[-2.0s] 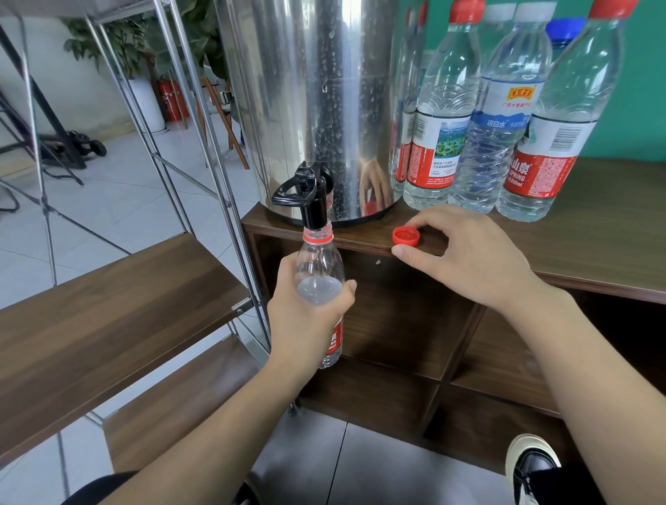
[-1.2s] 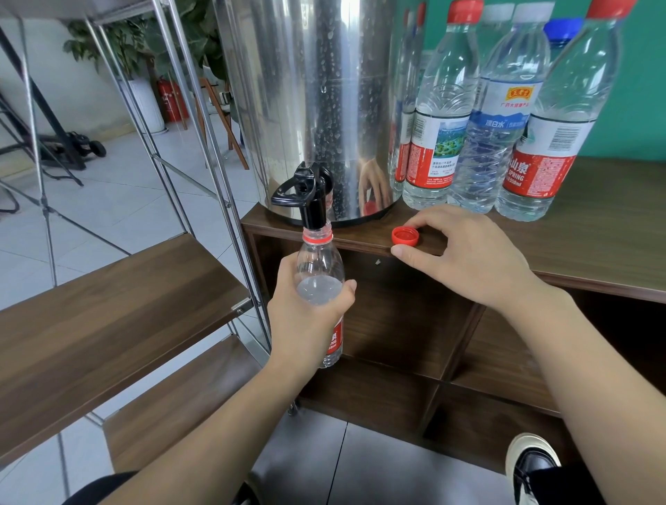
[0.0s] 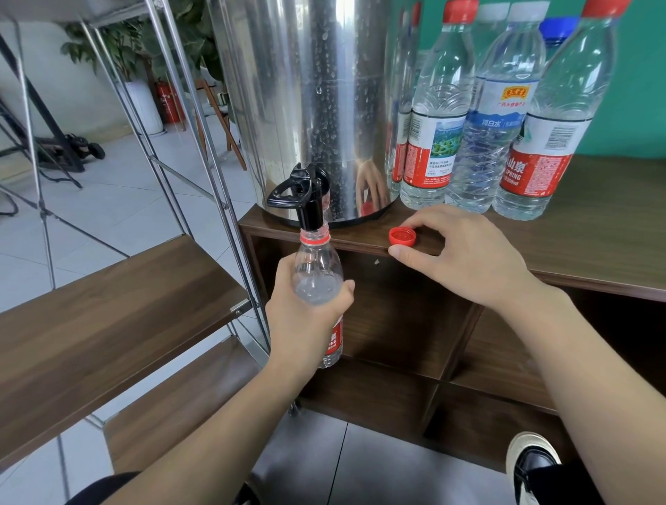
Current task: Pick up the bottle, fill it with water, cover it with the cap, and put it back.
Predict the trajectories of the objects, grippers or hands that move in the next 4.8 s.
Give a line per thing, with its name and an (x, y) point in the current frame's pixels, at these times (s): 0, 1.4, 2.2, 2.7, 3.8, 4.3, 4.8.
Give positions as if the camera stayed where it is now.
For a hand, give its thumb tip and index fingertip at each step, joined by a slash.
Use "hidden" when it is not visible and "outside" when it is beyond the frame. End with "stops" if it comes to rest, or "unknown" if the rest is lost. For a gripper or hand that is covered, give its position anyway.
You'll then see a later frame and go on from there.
right hand: (395, 245)/(399, 232) (394, 246)/(399, 231) (394, 246)/(399, 230) (394, 237)/(403, 218) (299, 205)/(297, 182) (297, 205)/(300, 184) (296, 195)/(298, 179)

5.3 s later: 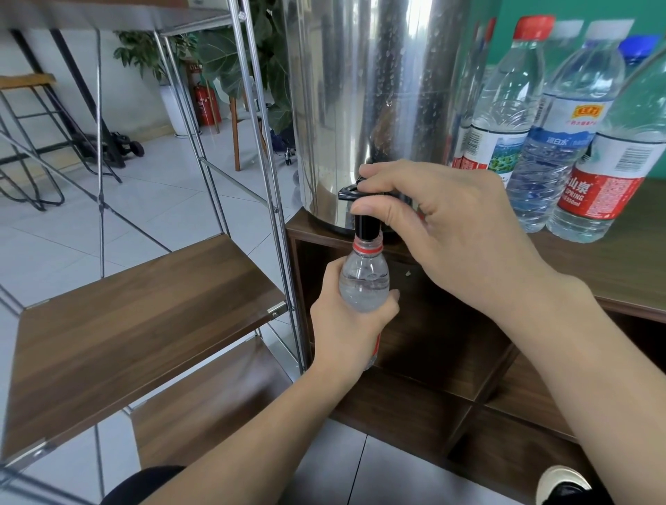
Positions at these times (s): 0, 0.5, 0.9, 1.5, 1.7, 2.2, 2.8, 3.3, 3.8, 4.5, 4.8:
clear bottle with red label and green mountain logo: (364, 302) (365, 302) (364, 302) (365, 304) (363, 308) (362, 321) (387, 346) (404, 352) (443, 361) outside outside
red bottle cap: (455, 249) (455, 249) (455, 249) (455, 249) (453, 248) (405, 260) (414, 283) (435, 288) (500, 292) outside outside
black dispenser tap lever: (354, 193) (357, 174) (368, 155) stops
left hand: (398, 294)/(365, 263) (401, 294)/(367, 262) (399, 295)/(366, 262) (401, 297)/(365, 265) (399, 299)/(364, 266) (398, 312)/(363, 277) (426, 346)/(392, 299) (437, 355)/(410, 307) (473, 364)/(445, 311) outside/(659, 170) outside
right hand: (369, 191)/(372, 194) (369, 162)/(376, 171) (396, 148)/(381, 162) (429, 245)/(446, 233) (431, 259)/(443, 242) (391, 282)/(387, 243) (401, 301)/(386, 272) (435, 296)/(406, 274) (450, 290)/(492, 294) (646, 295)/(630, 280) outside

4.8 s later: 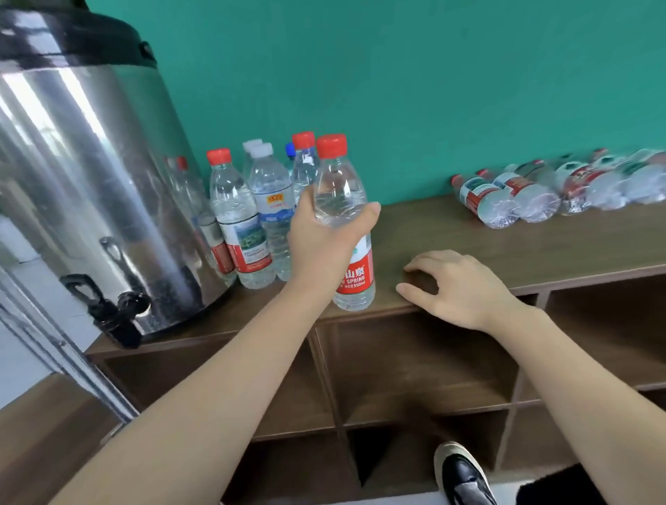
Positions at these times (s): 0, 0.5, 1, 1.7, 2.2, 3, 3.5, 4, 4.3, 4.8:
clear bottle with red label and green mountain logo: (344, 227) (386, 205) (382, 206) (346, 191) stops
red bottle cap: (332, 146) (373, 131) (375, 131) (336, 129) stops
clear bottle with red and white picture label: (484, 200) (484, 200) (484, 200) (484, 200) (484, 200) (465, 204) (399, 249) (363, 261) (329, 284) (241, 372)
red bottle cap: (457, 181) (457, 181) (457, 181) (457, 181) (457, 181) (452, 183) (395, 212) (391, 227) (386, 232) (265, 299)
left hand: (375, 206)/(344, 190) (411, 201)/(380, 193) (328, 279)/(314, 282) (329, 280)/(314, 282) (353, 280)/(343, 285) (401, 269)/(387, 268) (361, 248)/(352, 235) (380, 275)/(354, 240) (327, 331)/(308, 281) (258, 369)/(228, 317)
right hand: (400, 286)/(407, 272) (428, 270)/(433, 258) (375, 273)/(386, 239) (358, 232)/(363, 223) (394, 233)/(400, 228) (459, 222)/(465, 207) (410, 262)/(406, 249) (405, 252)/(412, 244) (373, 232)/(382, 218) (226, 309)/(235, 304)

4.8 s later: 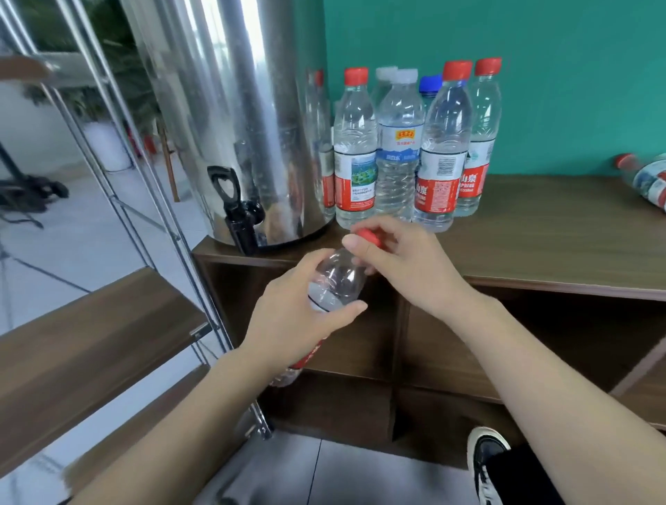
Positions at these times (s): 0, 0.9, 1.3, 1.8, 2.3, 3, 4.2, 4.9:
black dispenser tap lever: (225, 185) (225, 185) (225, 185) (225, 185) (225, 185) (220, 186) (218, 225) (218, 225)
clear bottle with red and white picture label: (321, 307) (269, 331) (265, 352) (264, 333) (259, 321) (257, 314) (260, 302) (262, 315)
red bottle cap: (367, 241) (324, 287) (326, 285) (343, 251) stops
left hand: (364, 305)/(339, 247) (308, 341)/(296, 290) (301, 352)/(296, 303) (293, 318)/(265, 297) (288, 301)/(255, 280) (290, 299)/(255, 274) (289, 288)/(258, 269) (289, 288)/(261, 274)
right hand: (346, 237)/(348, 236) (308, 283)/(314, 293) (326, 298)/(307, 277) (331, 264)/(339, 245) (299, 231)/(306, 216) (210, 179)/(213, 174) (325, 253)/(339, 248) (326, 257)/(338, 247)

